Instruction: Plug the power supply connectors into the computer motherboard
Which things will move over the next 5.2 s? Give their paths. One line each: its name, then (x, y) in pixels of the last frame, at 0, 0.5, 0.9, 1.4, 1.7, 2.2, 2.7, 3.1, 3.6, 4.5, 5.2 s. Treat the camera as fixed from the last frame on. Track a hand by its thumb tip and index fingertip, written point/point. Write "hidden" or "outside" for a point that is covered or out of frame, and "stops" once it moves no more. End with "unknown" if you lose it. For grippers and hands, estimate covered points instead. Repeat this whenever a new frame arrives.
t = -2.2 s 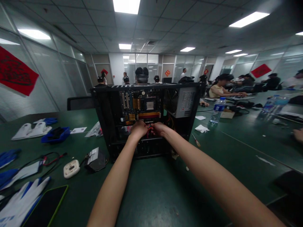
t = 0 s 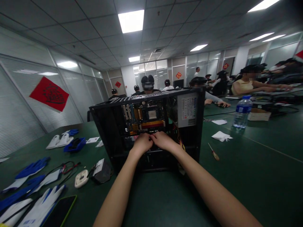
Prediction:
black ATX power connector with multicolored wires: (151, 136) (151, 136) (151, 136) (150, 134) (151, 134) (153, 134) (155, 137) (161, 140) (158, 139) (151, 143) (148, 144)
left hand: (151, 141)/(153, 141) (150, 140)/(152, 141) (150, 141)/(152, 141) (148, 140)/(150, 141) (149, 141)/(150, 141) (150, 141)/(151, 142) (151, 140)/(151, 143) (159, 139)/(155, 145) (165, 149)/(162, 148) (158, 151)/(147, 145) (151, 137)/(140, 143)
right hand: (151, 136)/(152, 140) (150, 136)/(152, 141) (150, 136)/(151, 142) (149, 137)/(150, 141) (150, 137)/(151, 141) (152, 138)/(153, 142) (153, 140)/(157, 146) (163, 145)/(166, 146) (154, 127)/(157, 134) (147, 151)/(152, 157) (140, 151)/(145, 156)

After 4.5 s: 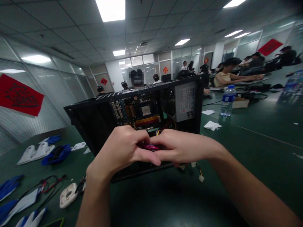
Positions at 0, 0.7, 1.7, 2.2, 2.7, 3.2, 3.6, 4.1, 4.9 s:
black ATX power connector with multicolored wires: (151, 146) (147, 147) (148, 124) (154, 114) (156, 113) (160, 111) (158, 116) (158, 143) (161, 149)
left hand: (163, 156)/(146, 148) (151, 139)/(138, 146) (146, 133)/(146, 129) (156, 130)/(155, 133) (153, 126)/(153, 126) (159, 124)/(161, 126) (164, 136)/(161, 114) (172, 169)/(168, 131) (176, 175)/(174, 134)
right hand: (147, 157)/(154, 161) (138, 157)/(145, 161) (142, 133)/(148, 147) (154, 118)/(159, 137) (159, 115)/(166, 133) (165, 111)/(156, 133) (163, 117)/(161, 145) (156, 151)/(167, 164) (153, 167)/(150, 166)

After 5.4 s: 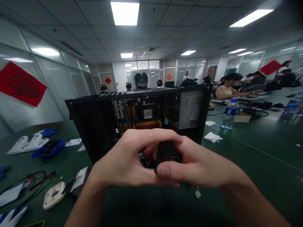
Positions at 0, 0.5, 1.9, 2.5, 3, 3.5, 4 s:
black ATX power connector with multicolored wires: (165, 154) (164, 155) (146, 137) (147, 138) (156, 123) (171, 107) (157, 116)
left hand: (178, 185)/(180, 141) (176, 186)/(180, 142) (149, 150)/(152, 122) (146, 149)/(153, 124) (153, 140)/(151, 127) (148, 120)/(146, 107) (150, 126)/(151, 127)
right hand: (155, 175)/(148, 169) (153, 176)/(144, 165) (149, 152)/(140, 141) (142, 152)/(138, 145) (151, 134)/(145, 133) (166, 114)/(164, 117) (158, 122)/(156, 119)

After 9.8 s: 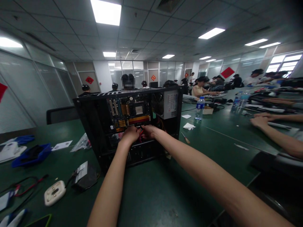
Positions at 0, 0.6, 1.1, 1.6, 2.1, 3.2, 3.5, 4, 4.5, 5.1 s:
black ATX power connector with multicolored wires: (141, 131) (142, 131) (144, 128) (143, 130) (143, 130) (144, 134) (148, 137) (144, 130) (146, 146) (137, 138)
left hand: (140, 130)/(139, 135) (140, 131)/(140, 136) (139, 129)/(137, 133) (141, 129)/(141, 133) (142, 130)/(142, 134) (144, 135)/(143, 140) (146, 136)/(144, 141) (145, 128)/(144, 134) (147, 154)/(144, 157) (139, 142)/(141, 144)
right hand: (142, 128)/(141, 130) (143, 128)/(141, 130) (145, 124)/(146, 131) (142, 132)/(147, 138) (141, 135)/(142, 140) (144, 140)/(143, 143) (149, 141)/(150, 143) (144, 128)/(144, 132) (146, 112)/(150, 125) (138, 150)/(143, 147)

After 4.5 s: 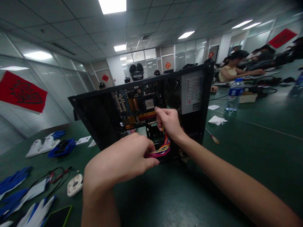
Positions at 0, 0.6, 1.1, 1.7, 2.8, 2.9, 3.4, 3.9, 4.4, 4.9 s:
black ATX power connector with multicolored wires: (156, 150) (143, 141) (154, 118) (158, 101) (161, 98) (161, 98) (163, 97) (163, 97) (160, 101) (168, 96)
left hand: (156, 162)/(153, 164) (145, 148)/(148, 149) (157, 135)/(153, 140) (157, 115)/(157, 116) (163, 115)/(163, 113) (163, 115)/(162, 112) (161, 115)/(158, 107) (163, 115)/(161, 107) (160, 116)/(158, 107) (165, 117)/(157, 92)
right hand: (155, 105)/(161, 121) (144, 157)/(152, 152) (157, 124)/(170, 137) (161, 110)/(167, 123) (162, 100)/(165, 117) (162, 100)/(164, 116) (163, 99)/(160, 113) (164, 101)/(155, 108) (159, 105)/(153, 110) (166, 102)/(156, 103)

